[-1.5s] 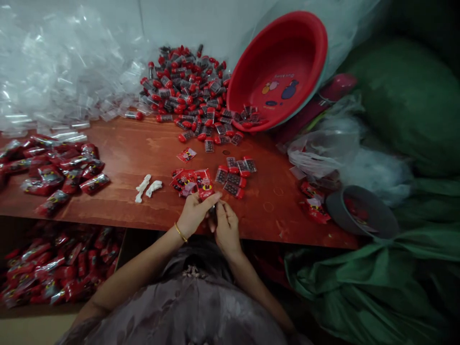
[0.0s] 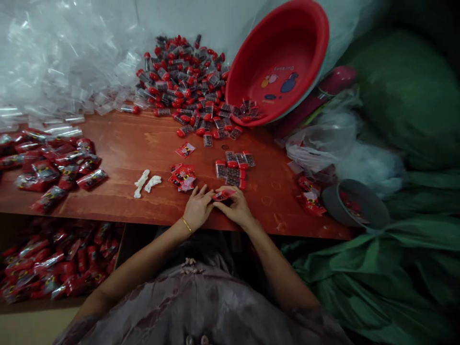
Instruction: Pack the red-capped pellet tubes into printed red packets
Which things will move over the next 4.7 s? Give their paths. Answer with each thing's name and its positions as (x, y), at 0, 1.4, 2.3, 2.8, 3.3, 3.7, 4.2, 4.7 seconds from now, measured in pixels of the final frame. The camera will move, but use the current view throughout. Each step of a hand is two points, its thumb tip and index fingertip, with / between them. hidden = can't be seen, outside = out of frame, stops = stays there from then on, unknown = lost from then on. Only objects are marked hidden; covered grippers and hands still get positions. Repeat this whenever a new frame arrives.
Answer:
printed red packet: (222, 196) (226, 195) (224, 195) (206, 184) hidden hidden hidden hidden
left hand: (213, 202)/(217, 193) (220, 201)/(224, 195) (221, 203)/(221, 197) (209, 194)/(206, 196) (128, 159)/(125, 154) (145, 180)/(141, 178) (155, 181)/(148, 167) (181, 179)/(180, 169)
right hand: (214, 200)/(216, 195) (226, 200)/(223, 199) (228, 201)/(225, 206) (231, 200)/(226, 197) (222, 193)/(219, 189) (215, 193)/(212, 189) (186, 179)/(186, 172) (186, 178)/(184, 174)

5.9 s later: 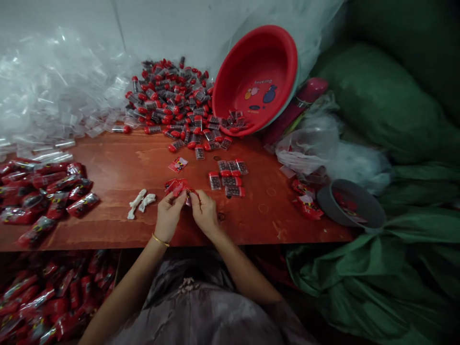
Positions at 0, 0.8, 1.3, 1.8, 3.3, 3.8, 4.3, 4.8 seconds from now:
printed red packet: (180, 190) (180, 196) (188, 205) (195, 192) (196, 189) (195, 193) (200, 193) (199, 192)
red-capped pellet tube: (214, 181) (214, 205) (204, 217) (208, 207) (204, 209) (206, 213) stops
left hand: (188, 193)/(188, 192) (180, 193)/(180, 194) (189, 202)/(188, 199) (194, 203)/(198, 206) (201, 205)/(203, 207) (201, 205)/(205, 210) (215, 204)/(215, 207) (211, 203)/(212, 205)
right hand: (191, 193)/(187, 200) (211, 211)/(210, 205) (205, 224)/(203, 223) (206, 214)/(203, 211) (207, 213)/(205, 225) (209, 217)/(207, 230) (207, 221)/(205, 227) (210, 218)/(208, 228)

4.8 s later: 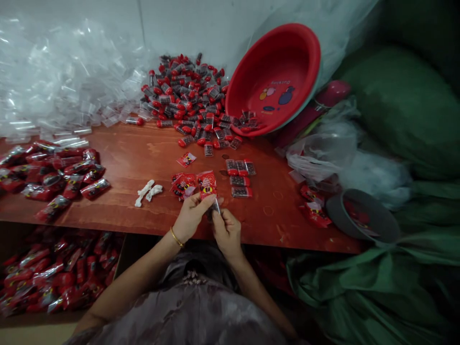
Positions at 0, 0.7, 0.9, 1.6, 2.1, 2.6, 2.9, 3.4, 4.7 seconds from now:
printed red packet: (207, 185) (215, 188) (208, 187) (217, 189) (223, 203) (224, 210) (223, 207) (222, 208) (209, 197)
left hand: (218, 196)/(219, 200) (221, 202)/(221, 209) (220, 202)/(221, 206) (223, 203)/(224, 200) (218, 212)/(223, 205) (216, 217)/(219, 207) (214, 216)/(219, 206) (221, 215)/(222, 205) (217, 202)/(218, 202)
right hand: (216, 211)/(212, 221) (221, 210)/(216, 219) (219, 209)/(213, 215) (223, 210)/(218, 203) (221, 210)/(219, 207) (219, 217)/(218, 209) (212, 212)/(215, 210) (217, 215)/(217, 208) (214, 220)/(213, 219)

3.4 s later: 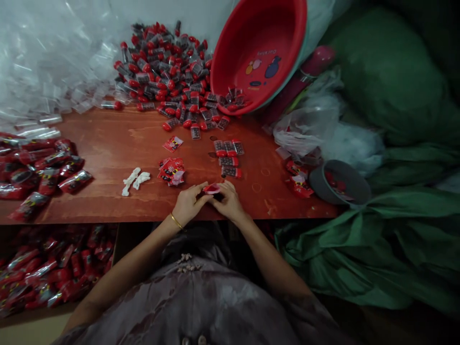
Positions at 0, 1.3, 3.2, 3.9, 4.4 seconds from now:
printed red packet: (212, 189) (197, 178) (205, 166) (202, 190) (200, 200)
red-capped pellet tube: hidden (207, 194) (206, 196) (218, 181) (216, 184)
left hand: (211, 195)/(212, 186) (205, 181)/(206, 182) (207, 152)/(205, 161) (209, 187)/(203, 195) (194, 200)/(192, 206)
right hand: (208, 196)/(207, 190) (204, 201)/(203, 200) (203, 201)/(202, 193) (220, 183)/(223, 170) (208, 199)/(207, 200)

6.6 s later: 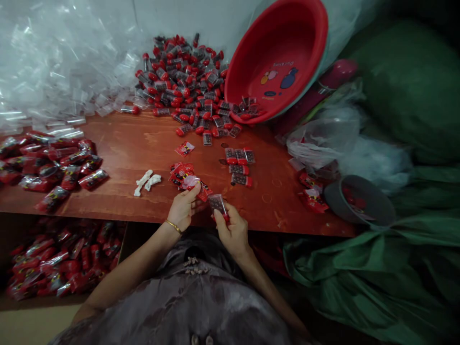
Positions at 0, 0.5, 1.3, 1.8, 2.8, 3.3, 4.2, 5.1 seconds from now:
printed red packet: (197, 188) (198, 188) (205, 191) (209, 191) (126, 183) (89, 179) stops
red-capped pellet tube: (218, 207) (215, 207) (221, 206) (220, 198) hidden hidden hidden hidden
left hand: (204, 183)/(200, 191) (207, 185)/(201, 191) (212, 191)/(210, 193) (218, 197)/(214, 198) unknown
right hand: (216, 212)/(216, 205) (213, 212)/(211, 208) (213, 209)/(211, 210) (213, 204)/(219, 204) (219, 206)/(215, 203) (233, 186)/(238, 177) (195, 179)/(201, 174) (209, 169)/(212, 181)

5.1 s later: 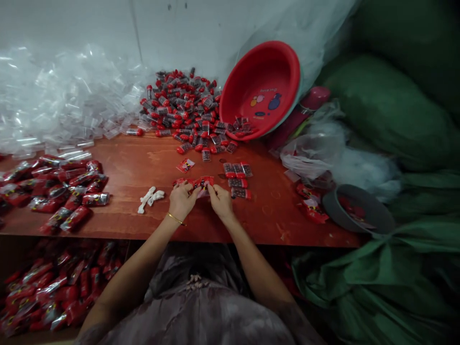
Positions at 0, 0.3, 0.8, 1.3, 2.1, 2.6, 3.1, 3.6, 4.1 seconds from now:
printed red packet: (203, 185) (212, 183) (214, 192) (212, 195) (216, 203) (212, 203) (210, 195) (205, 194) (207, 187)
red-capped pellet tube: (241, 193) (241, 193) (241, 193) (234, 205) (240, 224) (232, 218) (228, 210) (222, 211) (218, 206)
left hand: (198, 187)/(196, 192) (196, 180)/(189, 168) (219, 192)/(216, 195) (213, 191)/(207, 196) (216, 200)/(211, 205) (219, 204)/(216, 205) (220, 204)/(222, 208) (218, 201)/(217, 204) (215, 201)/(215, 208)
right hand: (210, 184)/(213, 196) (215, 182)/(217, 193) (218, 193)/(217, 203) (244, 208)/(243, 202) (238, 226)/(237, 224) (231, 218)/(230, 218) (226, 211)/(224, 210) (220, 215)/(219, 213) (215, 211)/(213, 211)

